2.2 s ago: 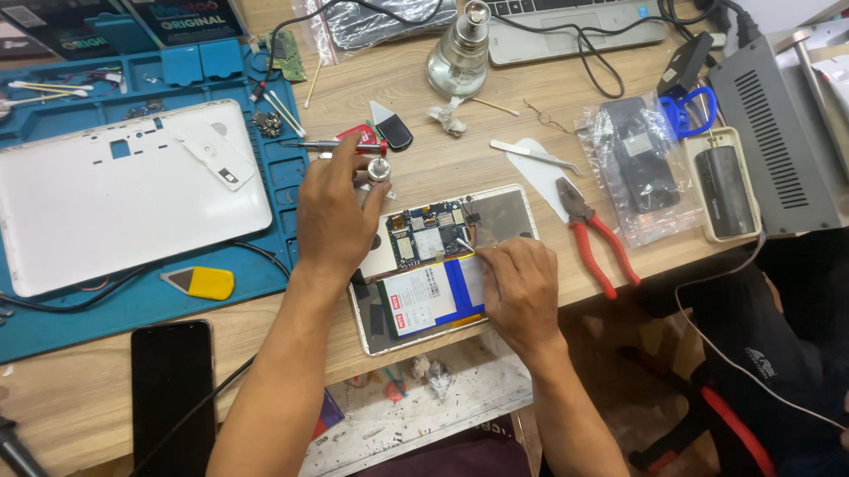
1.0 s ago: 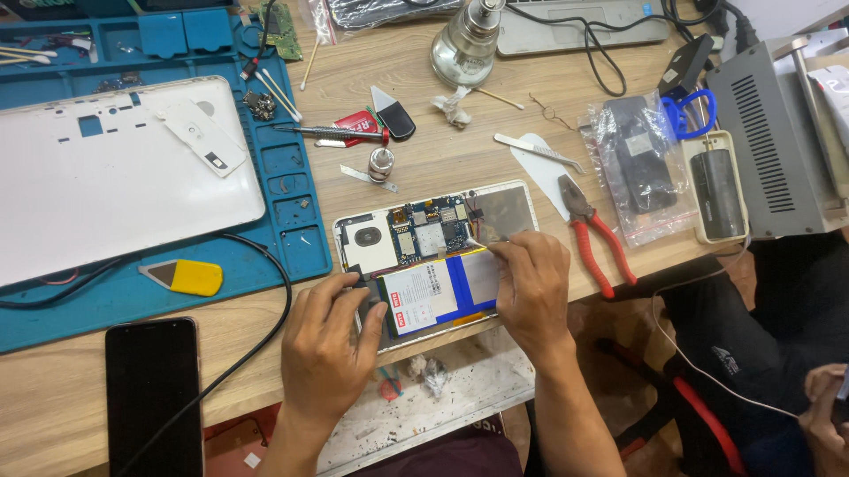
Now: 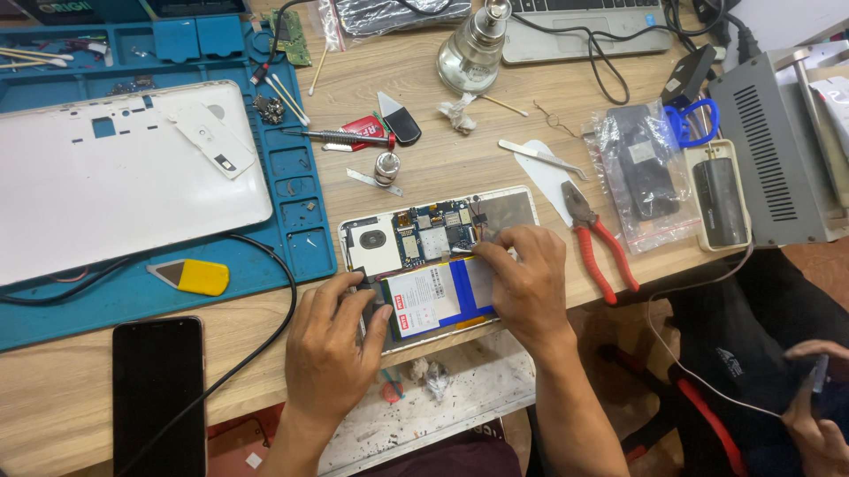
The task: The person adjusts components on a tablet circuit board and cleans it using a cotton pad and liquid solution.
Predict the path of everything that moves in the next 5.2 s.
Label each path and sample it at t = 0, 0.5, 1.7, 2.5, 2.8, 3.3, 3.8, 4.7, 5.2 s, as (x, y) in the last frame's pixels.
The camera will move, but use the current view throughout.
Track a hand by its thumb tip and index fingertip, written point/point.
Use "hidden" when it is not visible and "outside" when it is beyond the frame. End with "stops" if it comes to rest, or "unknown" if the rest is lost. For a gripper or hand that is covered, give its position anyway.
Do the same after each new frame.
right hand: (499, 254)/(479, 249) (504, 248)/(481, 243) (502, 262)/(478, 253) (500, 258)/(480, 249) (499, 252)/(480, 247) (502, 251)/(486, 242) (505, 247)/(493, 239) (483, 262)/(477, 255) (483, 260)/(476, 258)

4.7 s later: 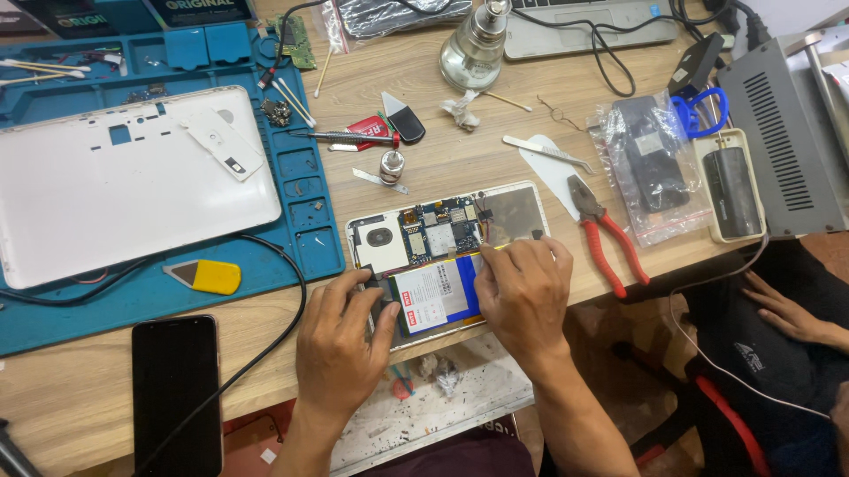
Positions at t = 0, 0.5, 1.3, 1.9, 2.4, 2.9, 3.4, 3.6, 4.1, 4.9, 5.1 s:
cotton swab with wooden stick: (483, 241) (480, 241) (485, 247) (492, 242) (487, 244) (488, 240) (485, 238) (486, 235) (480, 228) (474, 232) (464, 234)
right hand: (489, 256)/(483, 249) (489, 254)/(482, 252) (501, 258)/(492, 253) (517, 248)/(502, 244) (521, 249)/(499, 243) (523, 247)/(502, 238) (512, 246)/(496, 236) (518, 245)/(499, 234) (503, 241)/(489, 230) (495, 244)/(483, 232) (479, 244)/(471, 235)

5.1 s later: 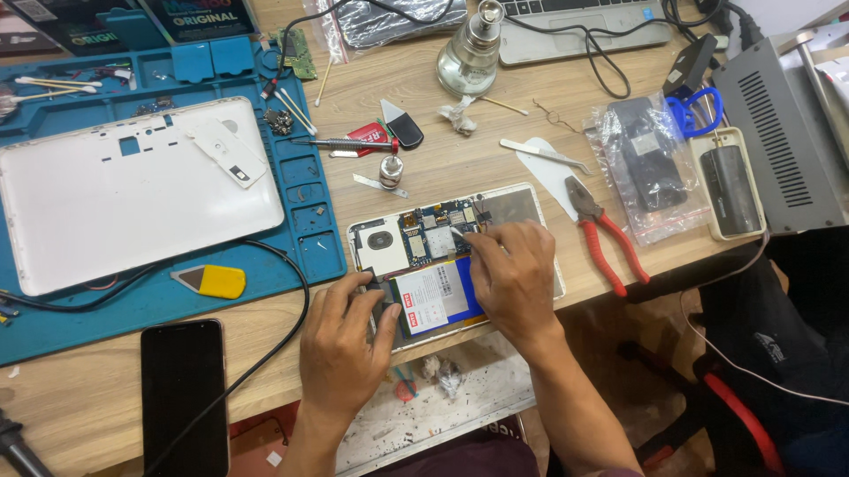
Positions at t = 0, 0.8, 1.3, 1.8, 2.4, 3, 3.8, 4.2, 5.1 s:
cotton swab with wooden stick: (463, 236) (461, 246) (471, 246) (470, 252) (475, 252) (493, 245) (481, 231) (477, 221) (469, 211)
right hand: (478, 246)/(470, 237) (475, 257)/(466, 248) (488, 258)/(478, 250) (484, 262)/(478, 256) (493, 262)/(485, 254) (512, 255)/(503, 251) (498, 237)/(488, 231) (487, 232)/(482, 223) (497, 214)/(478, 212)

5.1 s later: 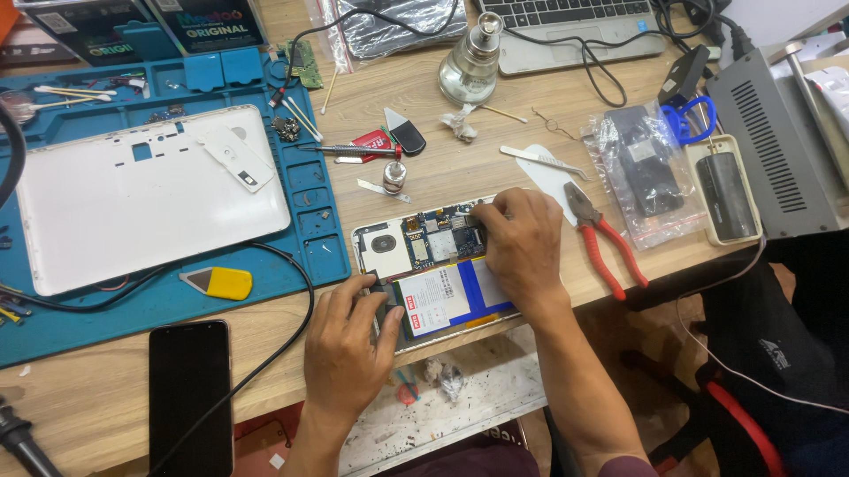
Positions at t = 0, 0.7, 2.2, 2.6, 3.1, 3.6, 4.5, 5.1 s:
cotton swab with wooden stick: (471, 215) (453, 225) (422, 235) (414, 237) (419, 237) (413, 237) (406, 239) (411, 247)
right hand: (498, 218)/(479, 216) (486, 225)/(466, 223) (452, 231)/(433, 234) (446, 233)/(424, 238) (449, 231)/(429, 239) (439, 235)/(418, 239) (412, 240)/(412, 246) (417, 249)/(418, 250)

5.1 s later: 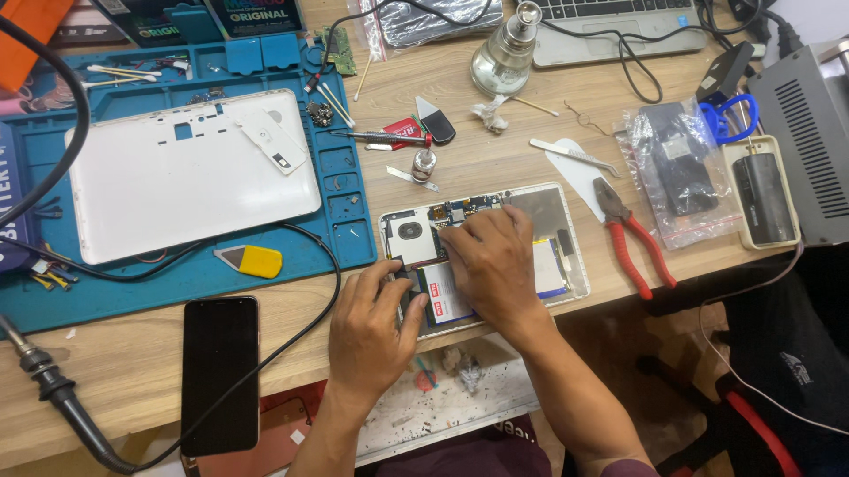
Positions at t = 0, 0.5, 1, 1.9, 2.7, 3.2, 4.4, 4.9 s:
cotton swab with wooden stick: (439, 235) (446, 255) (447, 257) (463, 252) (460, 252) (462, 241) (456, 237) (459, 246)
right hand: (445, 236)/(446, 238) (464, 266)/(453, 261) (468, 265)/(454, 261) (485, 256)/(475, 254) (487, 258)/(472, 252) (478, 256)/(468, 247) (468, 250)/(463, 245) (470, 263)/(465, 258)

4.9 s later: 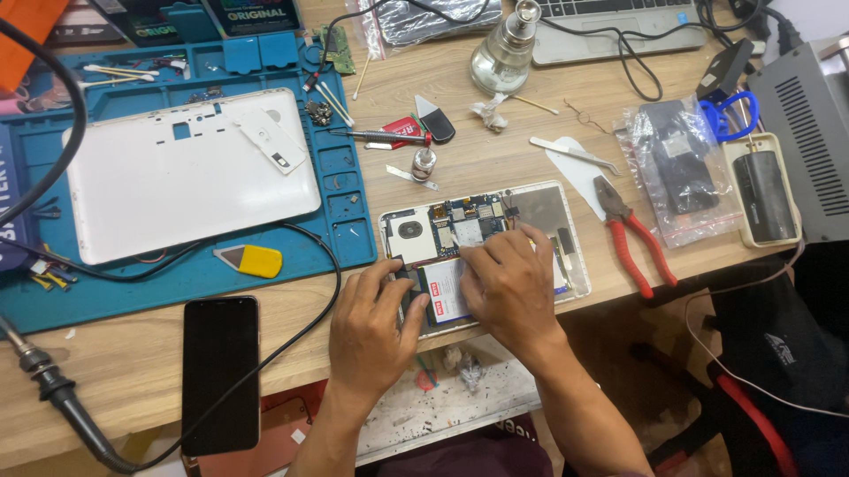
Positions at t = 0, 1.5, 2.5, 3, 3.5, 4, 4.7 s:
cotton swab with wooden stick: (459, 245) (486, 245) (502, 247) (522, 235) (512, 235) (497, 230) (518, 227)
right hand: (470, 262)/(466, 257) (509, 252)/(497, 250) (530, 258)/(513, 247) (542, 240)/(529, 231) (532, 242)/(519, 235) (511, 238)/(503, 235) (533, 236)/(523, 230)

